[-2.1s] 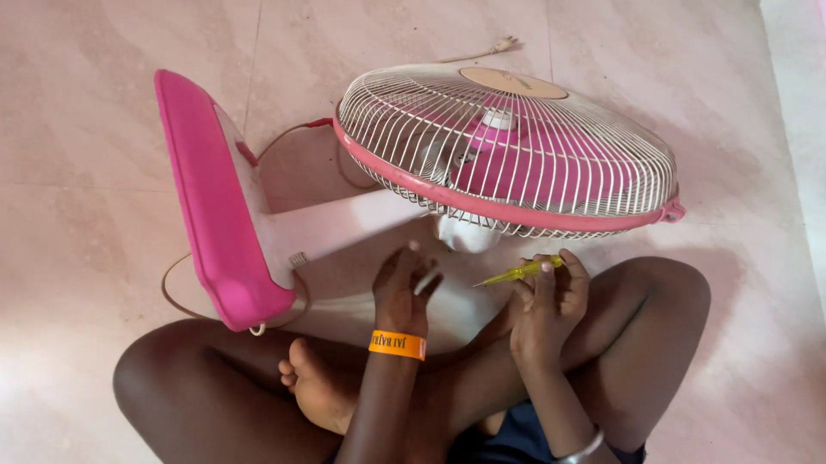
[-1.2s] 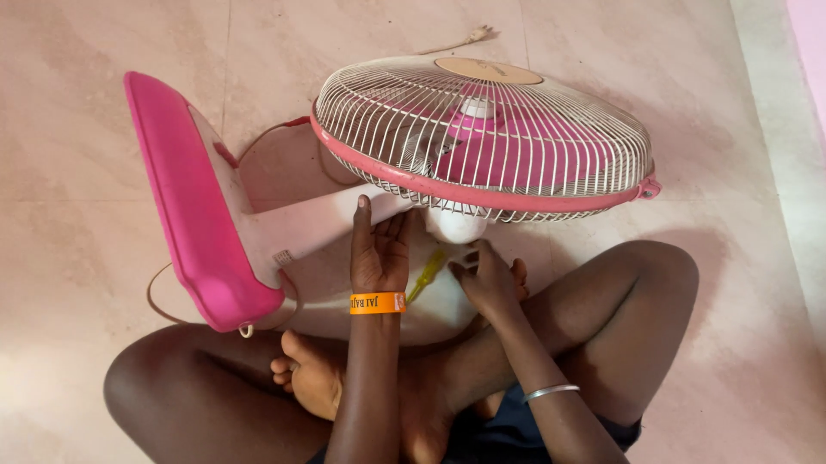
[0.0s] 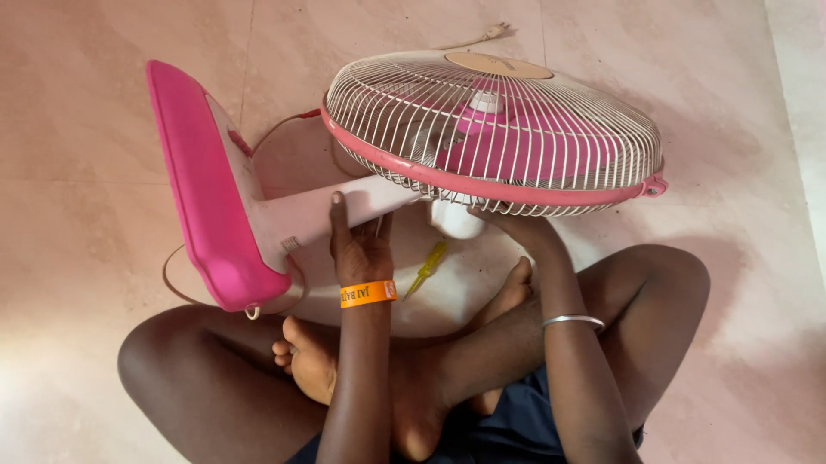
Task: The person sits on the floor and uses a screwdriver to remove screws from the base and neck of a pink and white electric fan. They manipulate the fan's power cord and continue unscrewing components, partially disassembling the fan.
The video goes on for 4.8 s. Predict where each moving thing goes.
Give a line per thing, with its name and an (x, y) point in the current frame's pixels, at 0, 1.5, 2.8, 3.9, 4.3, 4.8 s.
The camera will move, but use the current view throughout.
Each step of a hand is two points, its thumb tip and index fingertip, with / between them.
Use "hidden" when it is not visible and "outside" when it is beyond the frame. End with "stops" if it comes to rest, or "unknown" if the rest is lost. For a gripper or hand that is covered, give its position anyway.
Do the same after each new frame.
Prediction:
pink and white table fan: (426, 170) (582, 174) (591, 179) (588, 180) (587, 152) (559, 121)
left hand: (339, 200)/(349, 192) (448, 194)/(469, 182) (376, 203)/(372, 209) (334, 252)/(324, 245) stops
right hand: (478, 207)/(493, 187) (612, 218)/(665, 179) (621, 298)/(685, 271) (611, 284)/(664, 265) (615, 244)/(662, 247) (582, 196)/(668, 162)

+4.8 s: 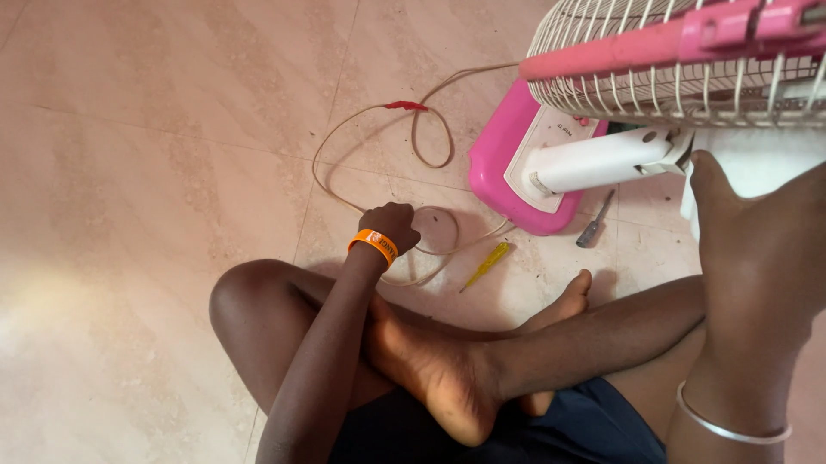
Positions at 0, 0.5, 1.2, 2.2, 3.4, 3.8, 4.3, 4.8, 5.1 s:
pink and white table fan: (671, 122) (636, 106) (596, 94) (584, 86) stops
beige power cord with red tape: (394, 106) (395, 104) (398, 101) (401, 124) (548, 171) (526, 163) (499, 182) (488, 214) (536, 267)
left hand: (408, 234)/(403, 227) (408, 230)/(401, 222) (416, 230)/(426, 205) (373, 164)/(364, 153) (446, 235)/(456, 213) (462, 201)/(455, 196) (446, 195)/(446, 206) (442, 232)/(445, 229) (477, 309)/(482, 306)
right hand: (704, 179)/(804, 145) (682, 143)/(797, 102) (634, 123)/(778, 41) (460, 263)/(461, 236) (680, 235)/(663, 246) (590, 238)/(576, 239) (546, 266)/(531, 274) (563, 249)/(590, 218) (499, 313)/(492, 283)

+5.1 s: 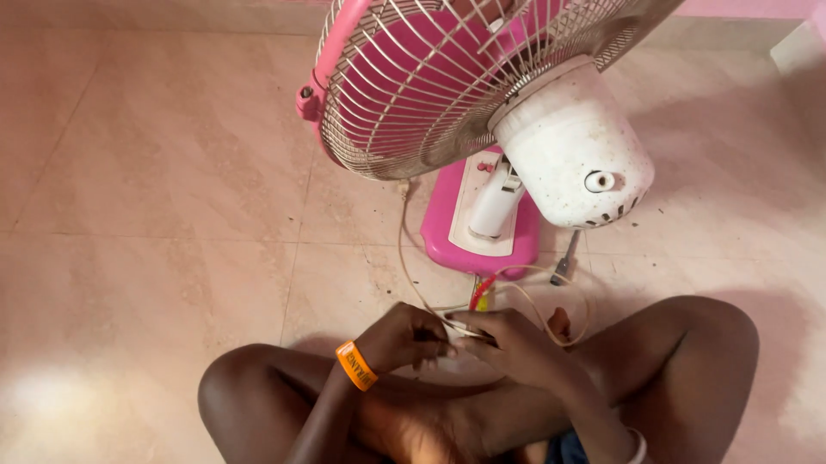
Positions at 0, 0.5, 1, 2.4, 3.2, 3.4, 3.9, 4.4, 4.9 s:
beige power cord with red tape: (481, 291) (482, 265) (501, 272) (499, 283) (489, 290) (488, 290) (476, 287) (475, 287) (462, 293)
left hand: (441, 341)/(448, 338) (411, 282)/(408, 282) (353, 257)/(364, 275) (338, 263)/(342, 263) (326, 260)/(335, 265) (337, 265)/(340, 268) (366, 268)/(365, 267) (330, 268)/(331, 264) (404, 287)/(403, 283)
right hand: (457, 341)/(450, 313) (578, 283)/(561, 276) (573, 257)/(567, 248) (566, 263)/(567, 260) (557, 262)/(551, 269) (545, 257)/(538, 267) (506, 267)/(501, 275) (494, 283)/(500, 275) (477, 292)/(481, 285)

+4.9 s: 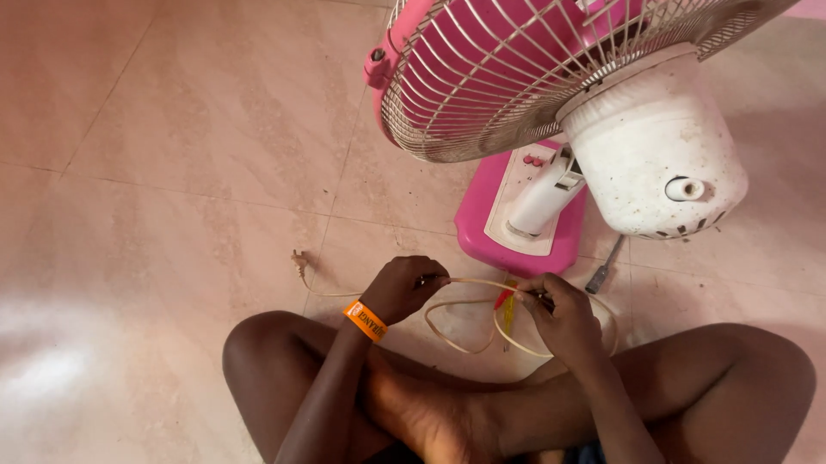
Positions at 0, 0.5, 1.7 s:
left hand: (444, 282)/(442, 278) (418, 272)/(421, 266) (397, 280)/(402, 280)
right hand: (518, 297)/(523, 290) (531, 303)/(521, 295) (505, 324)/(508, 313)

